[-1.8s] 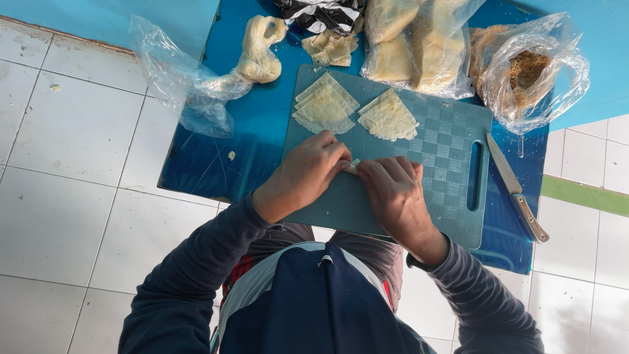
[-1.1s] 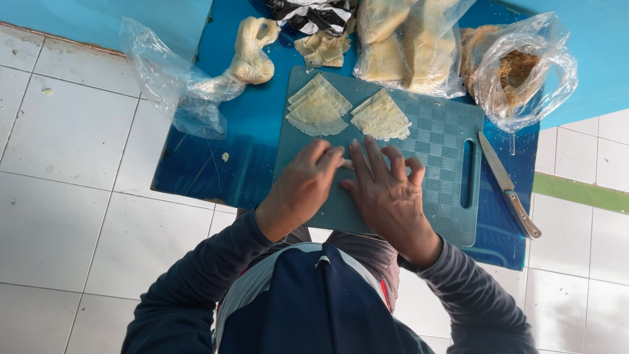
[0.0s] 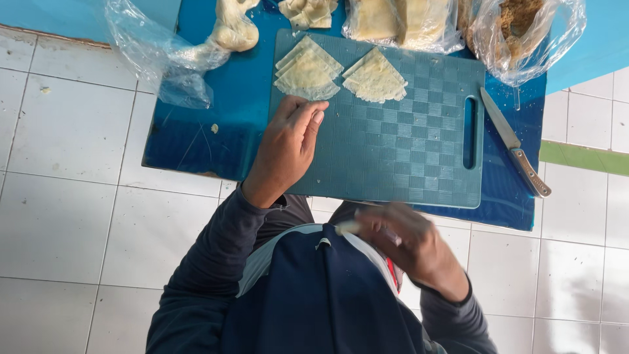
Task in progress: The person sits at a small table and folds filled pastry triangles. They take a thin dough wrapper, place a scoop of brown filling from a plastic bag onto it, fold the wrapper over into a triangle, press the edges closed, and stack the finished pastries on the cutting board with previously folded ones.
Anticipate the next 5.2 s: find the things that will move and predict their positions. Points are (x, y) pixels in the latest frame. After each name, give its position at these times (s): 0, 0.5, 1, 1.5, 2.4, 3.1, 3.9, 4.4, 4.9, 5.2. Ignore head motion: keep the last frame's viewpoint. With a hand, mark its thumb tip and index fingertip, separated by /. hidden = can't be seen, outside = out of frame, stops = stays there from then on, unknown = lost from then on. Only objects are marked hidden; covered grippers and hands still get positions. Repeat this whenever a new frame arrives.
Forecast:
thin triangular dough wrapper: (375, 77) (375, 77) (375, 77) (375, 77) (365, 71) (364, 76) (363, 70) (404, 64) (358, 115) (359, 129)
left hand: (322, 117)/(324, 104) (323, 113)/(326, 102) (319, 120)/(322, 107) (320, 127)/(323, 114) (341, 128)/(337, 105) (338, 110)/(345, 86) (333, 112)/(353, 87) (331, 114)/(352, 89) (339, 128)/(340, 99) (340, 144)/(337, 111)
right hand: (367, 234)/(366, 217) (356, 183)/(357, 176) (443, 293)/(436, 254) (391, 129)/(394, 107) (365, 95)/(364, 87) (364, 85)/(369, 80) (354, 90)/(362, 85) (419, 48)/(416, 50) (357, 152)/(353, 132) (410, 129)/(401, 122)

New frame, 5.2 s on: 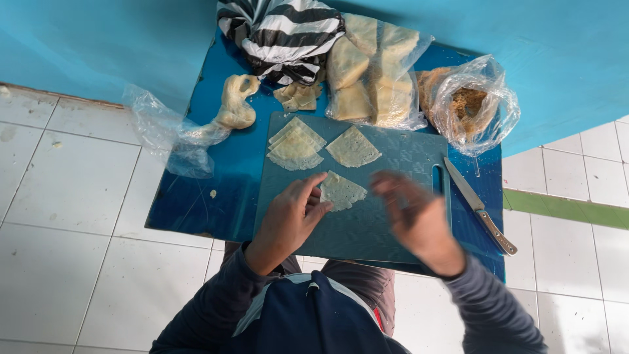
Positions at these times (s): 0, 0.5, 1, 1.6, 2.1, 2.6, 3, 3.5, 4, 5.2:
thin triangular dough wrapper: (341, 192) (335, 189) (348, 194) (335, 216) (334, 220) stops
small clear plastic spoon: (476, 157) (469, 136) (483, 115) (467, 123) (479, 125) (364, 220) (346, 230) (349, 231) (489, 125) (474, 153)
left hand: (327, 202)/(324, 174) (315, 186)/(317, 174) (354, 169)/(358, 155) (315, 207)/(313, 193) (314, 220)/(308, 209) (316, 223)/(314, 216) (314, 224)/(312, 214) (315, 224)/(313, 215) (316, 221)/(315, 209) (325, 232)/(326, 215)
right hand: (387, 190)/(379, 185) (467, 147)/(475, 141) (488, 123)/(488, 122) (467, 129)/(469, 121) (481, 134)/(484, 126) (380, 226)/(374, 217) (364, 246)/(356, 229) (367, 243)/(360, 228) (500, 136)/(495, 129) (360, 233)/(355, 223)

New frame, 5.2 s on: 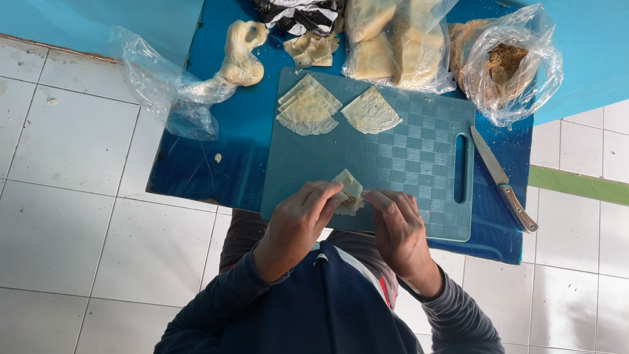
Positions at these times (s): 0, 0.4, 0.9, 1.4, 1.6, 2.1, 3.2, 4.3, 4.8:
thin triangular dough wrapper: (347, 193) (347, 192) (347, 192) (347, 191) (347, 189) (347, 187) (346, 186) (345, 179) (344, 166)
left hand: (336, 202)/(337, 184) (338, 203)/(342, 186) (338, 206)/(342, 186) (338, 210)/(347, 192) (341, 216)/(341, 199) (344, 211)/(341, 196) (342, 195)/(335, 191) (343, 184)/(336, 179) (335, 168)/(336, 153)
right hand: (372, 204)/(368, 193) (356, 202)/(360, 188) (362, 196)/(354, 190) (354, 203)/(352, 192) (355, 220)/(354, 200) (353, 204)/(351, 191) (347, 205)/(351, 186) (354, 191)/(353, 184) (340, 188)/(350, 148)

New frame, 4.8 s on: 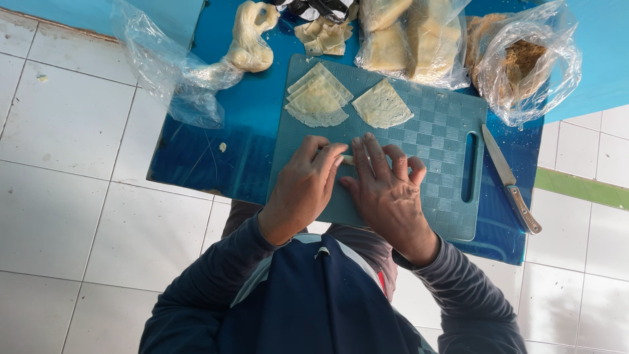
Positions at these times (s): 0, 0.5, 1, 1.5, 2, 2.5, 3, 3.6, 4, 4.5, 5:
thin triangular dough wrapper: (382, 105) (382, 105) (382, 105) (382, 105) (382, 105) (379, 96) (367, 148) (366, 167) stops
small clear plastic spoon: (519, 119) (519, 119) (519, 119) (519, 119) (519, 119) (519, 119) (519, 119) (519, 119) (531, 87) (533, 89) (538, 89)
left hand: (341, 161)/(343, 145) (336, 156)/(340, 137) (336, 149)/(340, 133) (338, 151)/(340, 136) (336, 153)/(340, 137) (336, 154)/(339, 137) (337, 160)/(339, 144) (338, 168)/(331, 161) stops
right hand: (344, 181)/(357, 141) (361, 172)/(357, 153) (366, 164)/(364, 157) (334, 204)/(333, 195) (394, 264)/(385, 240) (382, 121)/(378, 108) (371, 185)/(366, 159) (528, 98)/(536, 99) (513, 101)/(518, 102) (527, 100)/(526, 92) (546, 101)/(540, 95)

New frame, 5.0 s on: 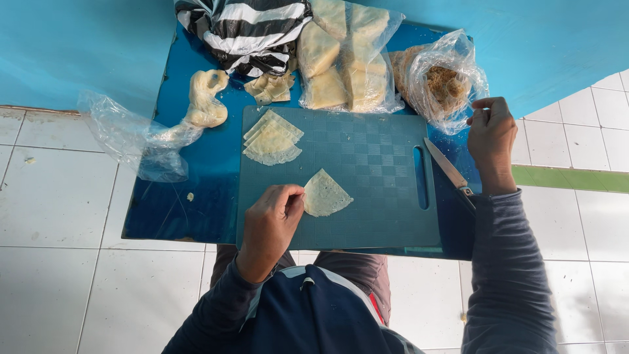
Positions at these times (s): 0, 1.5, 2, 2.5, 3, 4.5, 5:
small clear plastic spoon: (462, 103) (349, 196) (465, 98) hidden hidden hidden hidden
left hand: (304, 196)/(300, 191) (301, 195)/(300, 189) (307, 195)/(304, 188) (311, 198)/(310, 188) (314, 198)/(317, 188) (319, 205)/(324, 192) (323, 213)/(321, 200)
right hand: (483, 110)/(476, 106) (381, 204)/(368, 195) (484, 107)/(482, 102) (355, 203)/(353, 193) (355, 200)/(359, 189) (336, 202)/(333, 193) (340, 206)/(329, 190)

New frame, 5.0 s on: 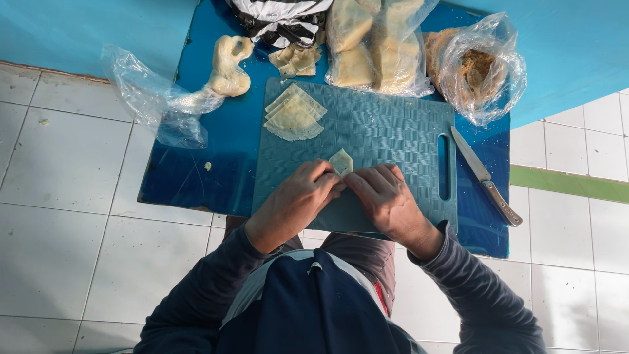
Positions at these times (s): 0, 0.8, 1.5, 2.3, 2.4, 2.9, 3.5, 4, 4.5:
thin triangular dough wrapper: (342, 167) (341, 164) (340, 164) (339, 161) (339, 159) (335, 143) (340, 132) (345, 266) hidden
left hand: (338, 197)/(337, 183) (334, 168)/(331, 162) (334, 172)/(328, 164) (335, 169)/(330, 162) (333, 164)/(329, 160) (323, 151)/(323, 141) (308, 126)/(306, 118) (254, 144)/(256, 138) (261, 146)/(260, 139)
right hand: (355, 192)/(347, 174) (342, 187)/(342, 175) (344, 172)/(346, 166) (348, 172)/(349, 165) (348, 167)/(349, 158) (324, 167)/(342, 119) (347, 145)/(343, 132) (355, 267)/(349, 256) (342, 205)/(342, 194)

